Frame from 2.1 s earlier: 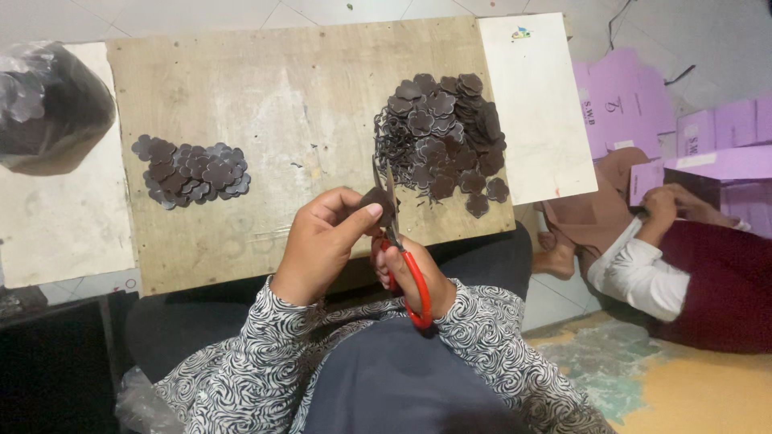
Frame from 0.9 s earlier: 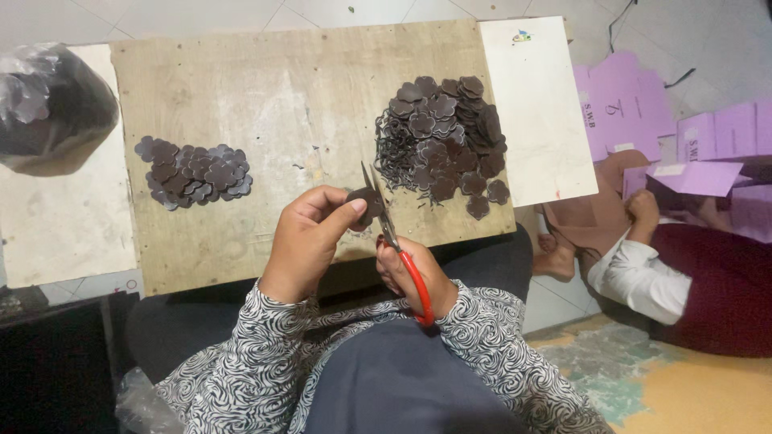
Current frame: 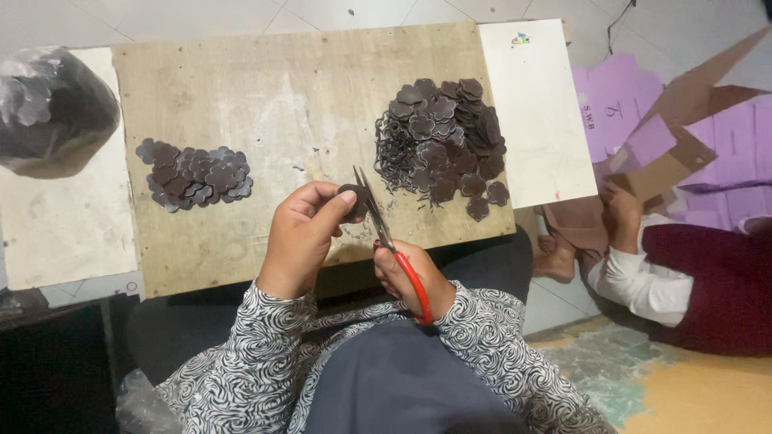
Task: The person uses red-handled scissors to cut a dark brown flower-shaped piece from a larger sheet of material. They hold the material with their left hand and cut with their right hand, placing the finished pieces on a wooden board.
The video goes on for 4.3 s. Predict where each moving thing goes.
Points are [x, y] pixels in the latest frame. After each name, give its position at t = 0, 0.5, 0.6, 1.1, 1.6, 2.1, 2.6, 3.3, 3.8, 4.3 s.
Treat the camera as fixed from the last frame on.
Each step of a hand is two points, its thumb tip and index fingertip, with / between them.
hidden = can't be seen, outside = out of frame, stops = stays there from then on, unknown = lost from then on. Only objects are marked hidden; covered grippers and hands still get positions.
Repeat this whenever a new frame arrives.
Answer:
left hand: [347, 196]/[352, 198] [353, 198]/[351, 192] [360, 203]/[357, 198] [360, 204]/[356, 200] [356, 200]/[357, 197] [365, 206]/[361, 201] [361, 203]/[359, 197] [360, 209]/[352, 191] [361, 206]/[367, 211] [364, 207]/[368, 210]

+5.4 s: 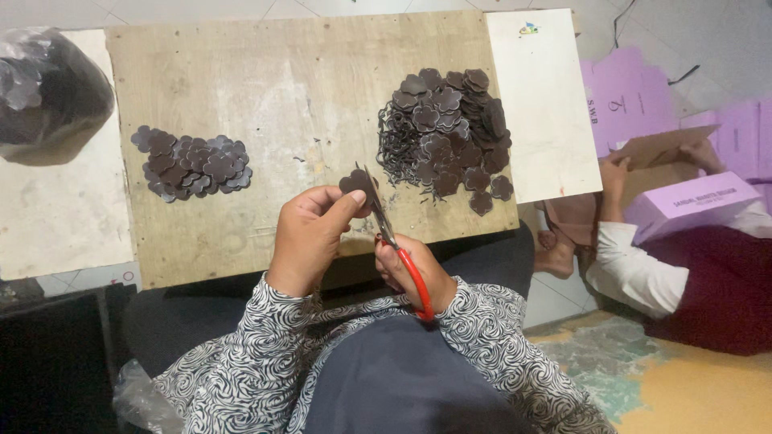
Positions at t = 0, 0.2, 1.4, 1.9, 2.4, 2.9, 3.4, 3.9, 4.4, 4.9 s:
dark brown flower-shaped piece: [357, 188] [357, 189] [356, 193] [361, 196] [368, 203] [369, 207] [374, 209] [377, 208] [377, 204] [366, 202]
left hand: [358, 195]/[362, 204] [356, 197]/[360, 205] [359, 199]/[360, 197] [363, 204]/[364, 202] [366, 209]/[367, 208] [368, 210]/[371, 209] [370, 214]/[376, 215] [377, 211]/[375, 217] [375, 209]/[376, 211] [361, 201]/[367, 201]
right hand: [384, 248]/[383, 265] [385, 248]/[381, 264] [380, 252]/[376, 263] [385, 254]/[380, 266] [384, 259]/[373, 270] [389, 257]/[375, 267] [400, 259]/[373, 266] [393, 250]/[381, 264] [390, 243]/[383, 259] [386, 247]/[381, 260]

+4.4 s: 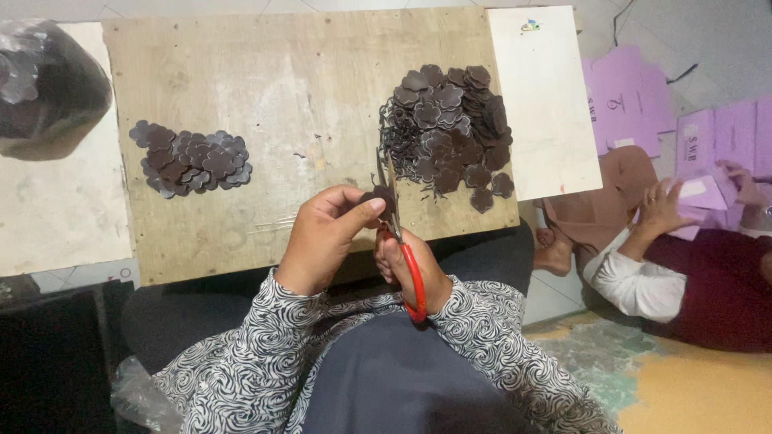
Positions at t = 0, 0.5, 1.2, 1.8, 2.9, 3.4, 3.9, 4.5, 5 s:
red-handled scissors: [399, 236] [395, 236] [390, 236] [391, 236] [389, 237] [401, 223] [446, 195] [436, 205] [486, 190]
dark brown flower-shaped piece: [378, 201] [367, 199] [359, 198] [362, 199] [353, 196] [345, 186] [314, 180] hidden hidden
left hand: [376, 206]/[377, 208] [362, 198]/[368, 198] [357, 194]/[358, 196] [359, 196]/[357, 202] [349, 193]/[355, 197] [327, 181]/[347, 177] [303, 172]/[309, 172] [346, 230]/[291, 190] [416, 193]/[373, 140]
right hand: [391, 241]/[384, 256] [387, 244]/[382, 257] [383, 245]/[380, 263] [389, 246]/[384, 265] [385, 245]/[386, 267] [402, 227]/[397, 250] [613, 194]/[609, 183] [538, 198]/[530, 176] [494, 197]/[485, 179]

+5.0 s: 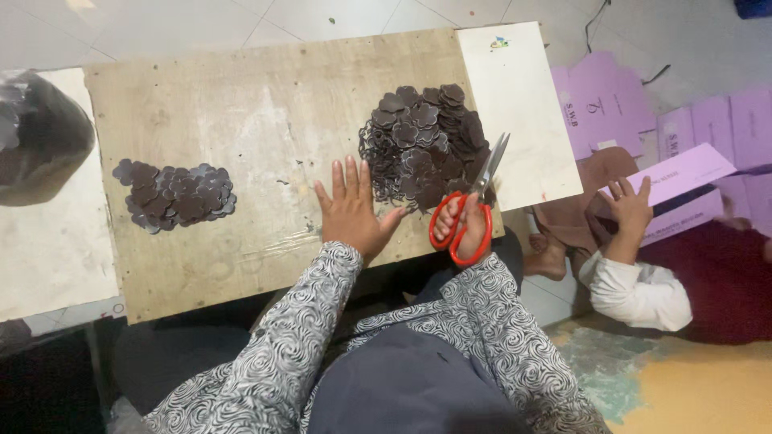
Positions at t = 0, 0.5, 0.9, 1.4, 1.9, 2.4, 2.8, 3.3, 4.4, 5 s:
red-handled scissors: [473, 201] [475, 196] [472, 197] [467, 199] [471, 200] [472, 199] [452, 192] [486, 101] [394, 232] [398, 237]
dark brown flower-shaped piece: hidden hidden hidden [398, 189] [368, 185] [372, 196] [375, 178] [401, 111] [368, 142] [373, 153]
left hand: [404, 209]/[358, 161] [416, 198]/[400, 171] [408, 198]/[392, 176] [394, 199]/[390, 190] [371, 207]/[347, 176] [364, 198]/[360, 187] [361, 179]/[359, 173] [346, 115]/[354, 79] [356, 160]/[352, 148] [369, 174]/[358, 171]
right hand: [481, 208]/[471, 190] [479, 195]/[468, 186] [471, 193]/[460, 192] [470, 193]/[458, 200] [463, 193]/[451, 206] [459, 195]/[446, 203] [429, 188]/[417, 192] [423, 111]/[439, 111] [361, 264]/[363, 249] [373, 260]/[363, 256]

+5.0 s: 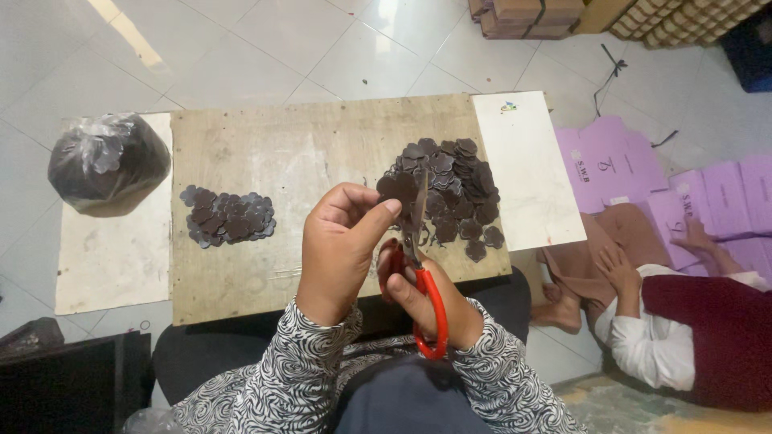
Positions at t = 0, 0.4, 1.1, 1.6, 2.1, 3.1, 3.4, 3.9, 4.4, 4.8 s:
dark brown flower-shaped piece: [397, 189] [396, 190] [391, 191] [387, 192] [392, 198] [389, 210] [386, 208] [385, 212] [385, 212] [395, 221]
left hand: [392, 206]/[383, 204] [394, 205]/[384, 205] [386, 206]/[377, 205] [383, 207]/[376, 204] [387, 212]/[378, 213] [391, 215]/[387, 217] [388, 213]/[385, 213] [386, 218]/[383, 218] [386, 217]/[383, 218] [394, 225]/[391, 229]
right hand: [391, 280]/[382, 280] [403, 268]/[383, 281] [412, 264]/[397, 284] [408, 266]/[398, 286] [414, 272]/[387, 281] [411, 274]/[381, 281] [411, 275]/[382, 282] [411, 282]/[384, 284] [409, 274]/[392, 285] [421, 278]/[383, 283]

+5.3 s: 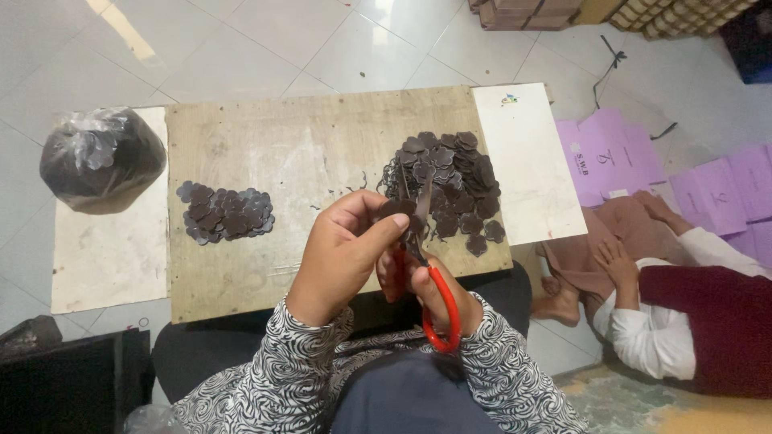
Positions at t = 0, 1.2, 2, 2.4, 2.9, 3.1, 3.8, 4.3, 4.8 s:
red-handled scissors: [417, 257] [422, 257] [416, 252] [414, 252] [411, 251] [411, 250] [403, 251] stops
dark brown flower-shaped piece: [401, 217] [402, 218] [396, 216] [392, 213] [385, 209] [383, 207] [378, 209] [377, 207] [369, 205]
left hand: [399, 217]/[398, 218] [401, 219]/[403, 220] [391, 211]/[393, 215] [386, 210]/[389, 210] [381, 206]/[383, 205] [380, 204]/[383, 202] [377, 205]/[380, 210] [375, 204]/[378, 207] [370, 201]/[374, 202]
right hand: [424, 270]/[384, 274] [421, 270]/[390, 272] [414, 262]/[399, 276] [411, 261]/[395, 273] [408, 261]/[401, 279] [406, 260]/[399, 279] [405, 260]/[391, 282] [402, 257]/[392, 281] [401, 261]/[397, 285]

